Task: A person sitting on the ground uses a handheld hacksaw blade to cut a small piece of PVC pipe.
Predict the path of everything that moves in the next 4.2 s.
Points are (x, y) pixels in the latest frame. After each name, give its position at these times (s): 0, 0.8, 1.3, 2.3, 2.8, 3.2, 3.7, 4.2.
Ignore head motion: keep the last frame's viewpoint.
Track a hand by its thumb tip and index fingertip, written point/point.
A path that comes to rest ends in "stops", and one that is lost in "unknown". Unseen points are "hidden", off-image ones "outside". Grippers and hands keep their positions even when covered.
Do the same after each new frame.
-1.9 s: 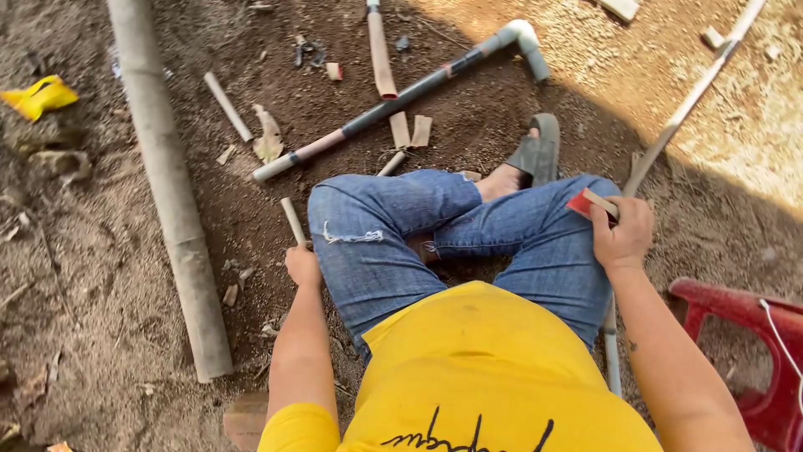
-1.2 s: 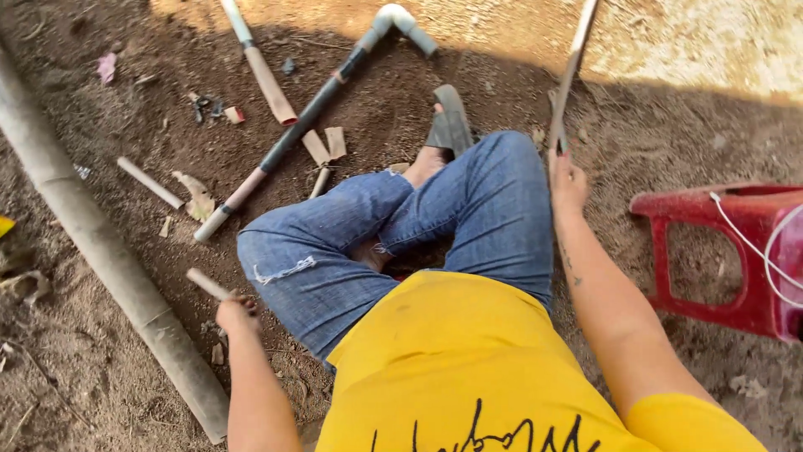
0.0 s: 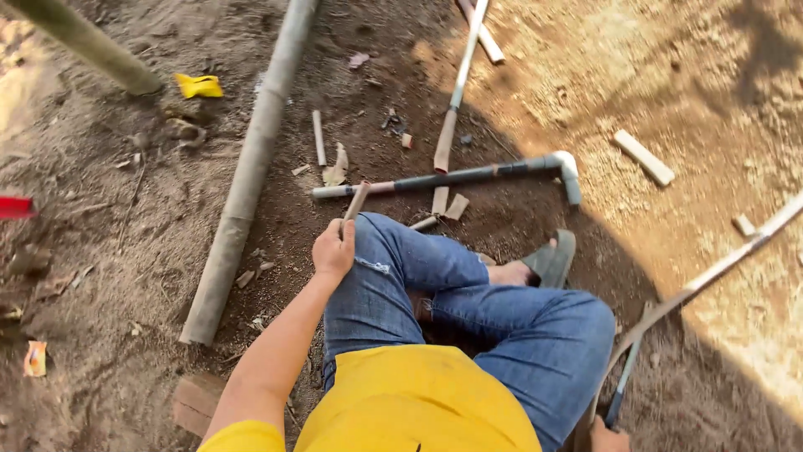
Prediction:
short grey PVC pipe piece: (353, 211) (352, 211) (360, 207) (374, 201) (371, 205) (411, 199) (446, 191) (451, 189)
hacksaw blade with black grip: (630, 362) (642, 366) (753, 366) (624, 263) (509, 247) (503, 239) (471, 263) (467, 270)
left hand: (350, 222)/(348, 231) (349, 223)/(346, 233) (356, 221)/(354, 228) (380, 220)/(378, 218) (370, 213)/(368, 229) (399, 213)/(400, 197) (417, 207)/(428, 212) (419, 203)/(430, 212)
right hand: (596, 411)/(610, 433) (612, 404)/(607, 424) (679, 388)/(677, 382) (581, 331)/(579, 317) (525, 309)/(527, 299) (520, 324)/(518, 296) (507, 366)/(504, 331) (513, 378)/(510, 345)

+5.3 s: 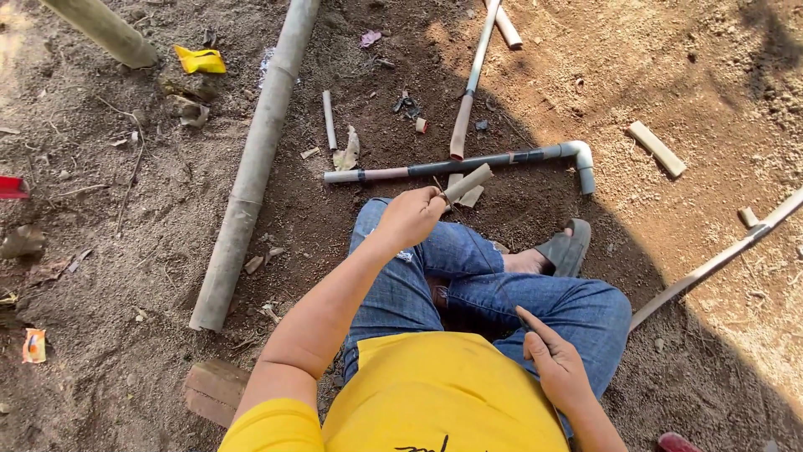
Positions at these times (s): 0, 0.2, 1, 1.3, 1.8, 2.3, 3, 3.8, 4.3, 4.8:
short grey PVC pipe piece: (460, 187) (471, 188) (455, 196) (454, 195) (464, 205) (472, 211) (489, 222) (503, 240) (489, 219) (510, 240)
hacksaw blade with black grip: (483, 257) (485, 251) (466, 242) (472, 242) (472, 240) (466, 247) (499, 276) (496, 262) (492, 260) (495, 254)
left hand: (437, 203)/(442, 211) (446, 204)/(451, 209) (433, 218)/(430, 229) (437, 202)/(442, 208) (444, 214)/(450, 221) (452, 236)/(446, 227) (470, 243)/(463, 235) (480, 255)/(476, 246) (468, 243)/(457, 234) (486, 265)/(480, 260)
right hand: (530, 337)/(518, 312) (527, 335)/(516, 309) (525, 332)/(508, 310) (515, 336)/(506, 310) (512, 336)/(504, 310) (524, 341)/(509, 316) (540, 351)/(528, 328) (532, 346)/(523, 323) (537, 350)/(528, 327) (534, 344)/(523, 320)

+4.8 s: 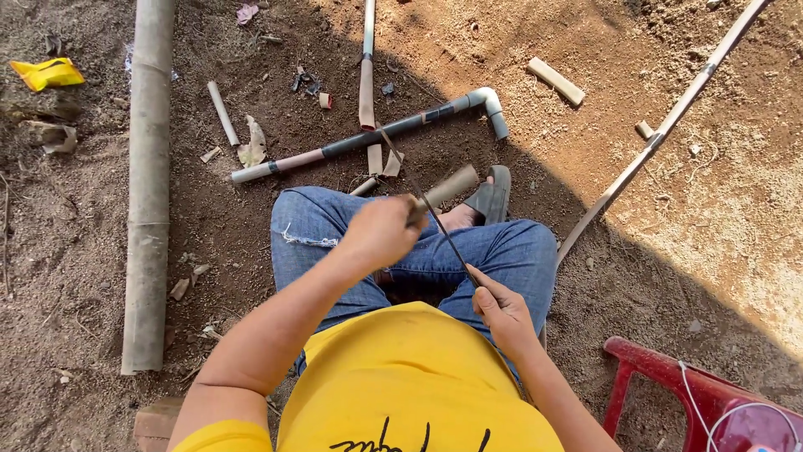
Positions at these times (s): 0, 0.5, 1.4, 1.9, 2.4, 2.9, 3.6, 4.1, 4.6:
short grey PVC pipe piece: (439, 193) (430, 188) (431, 191) (438, 195) (416, 173) (430, 192) (443, 210) (415, 174) (416, 177)
hacksaw blade with black grip: (430, 210) (432, 208) (425, 205) (427, 202) (423, 198) (418, 199) (420, 196) (422, 204) (403, 199)
left hand: (420, 223)/(415, 220) (414, 215)/(404, 213) (414, 218)/(403, 220) (421, 220)/(410, 220) (406, 200)/(398, 199) (414, 217)/(404, 214) (424, 230)/(410, 229) (402, 200)/(388, 203) (398, 202)/(379, 201)
right hand: (482, 288)/(470, 269) (482, 294)/(473, 271) (475, 284)/(465, 262) (474, 276)/(464, 254) (478, 273)/(465, 255) (465, 268)/(455, 250) (464, 268)/(453, 249) (468, 270)/(459, 248) (453, 275)/(443, 250)

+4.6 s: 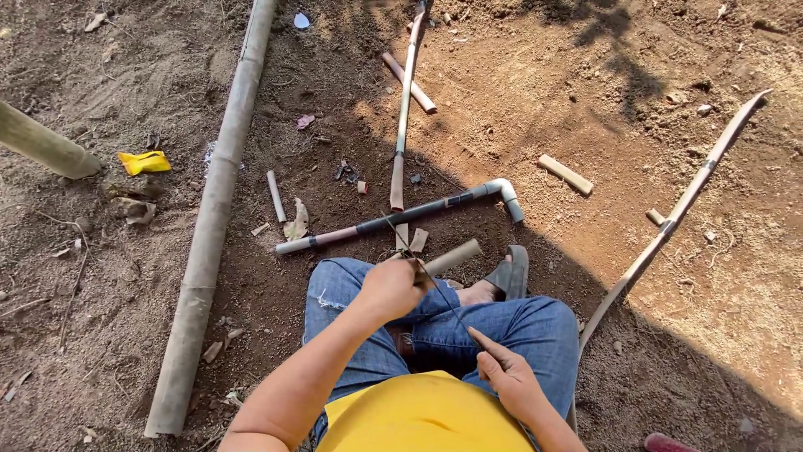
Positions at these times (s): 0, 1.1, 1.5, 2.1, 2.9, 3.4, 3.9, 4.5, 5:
short grey PVC pipe piece: (445, 261) (446, 254) (412, 253) (407, 270) (403, 274) (400, 272) (407, 270) (423, 279) (412, 272)
hacksaw blade with black grip: (434, 281) (484, 299) (422, 286) (423, 287) (421, 294) (419, 291) (453, 280) (423, 287) (422, 284)
left hand: (429, 283)/(412, 282) (410, 259)/(431, 260) (402, 270)/(397, 263) (400, 285)/(389, 284) (397, 282)/(384, 285) (397, 284)/(381, 284) (399, 273)/(387, 283) (405, 287)/(407, 281) (402, 282)/(390, 284)
right hand: (481, 357)/(470, 332) (513, 375)/(507, 337) (473, 353)/(462, 330) (467, 351)/(454, 318) (467, 357)/(452, 327) (464, 356)/(451, 325) (477, 354)/(481, 319) (466, 355)/(457, 324) (465, 359)/(456, 323)

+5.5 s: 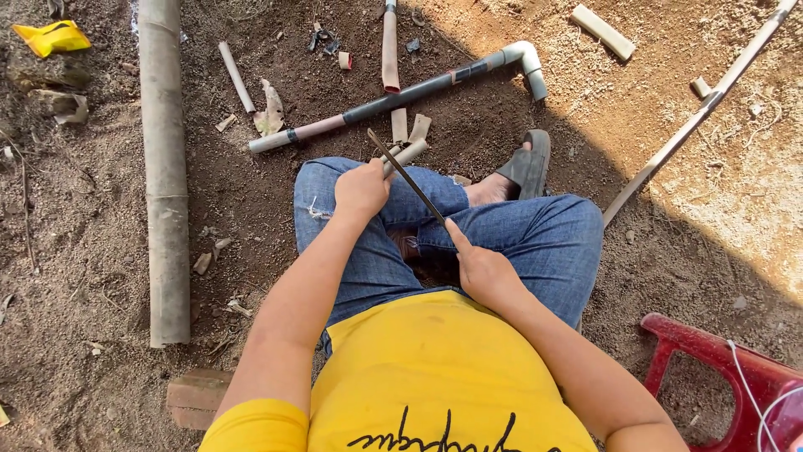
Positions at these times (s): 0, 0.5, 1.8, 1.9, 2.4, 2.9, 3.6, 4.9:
hacksaw blade with black grip: (409, 180) (404, 174) (407, 179) (394, 163) (402, 168) (416, 176) (401, 166) (402, 166)
right hand: (465, 253)/(450, 219) (454, 243)/(443, 207) (451, 236)/(452, 225) (439, 220)/(441, 206) (448, 226)/(449, 219) (459, 238)/(461, 231) (443, 223)/(445, 212) (446, 224)/(446, 213)

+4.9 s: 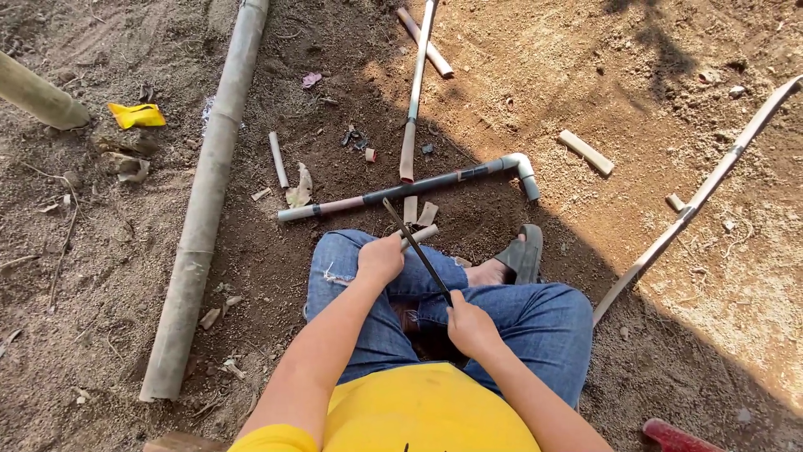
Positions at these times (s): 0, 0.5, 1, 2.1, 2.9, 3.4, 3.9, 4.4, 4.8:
hacksaw blade with black grip: (418, 250) (414, 247) (414, 247) (416, 242) (429, 263) (427, 260) (426, 259) (420, 250) (417, 244)
right hand: (455, 306)/(455, 297) (449, 303)/(450, 296) (450, 302)/(451, 291) (446, 301)/(451, 293) (459, 326)/(460, 312) (459, 319)/(459, 308) (457, 320)/(458, 305) (453, 310)/(451, 298) (452, 301)/(451, 289)

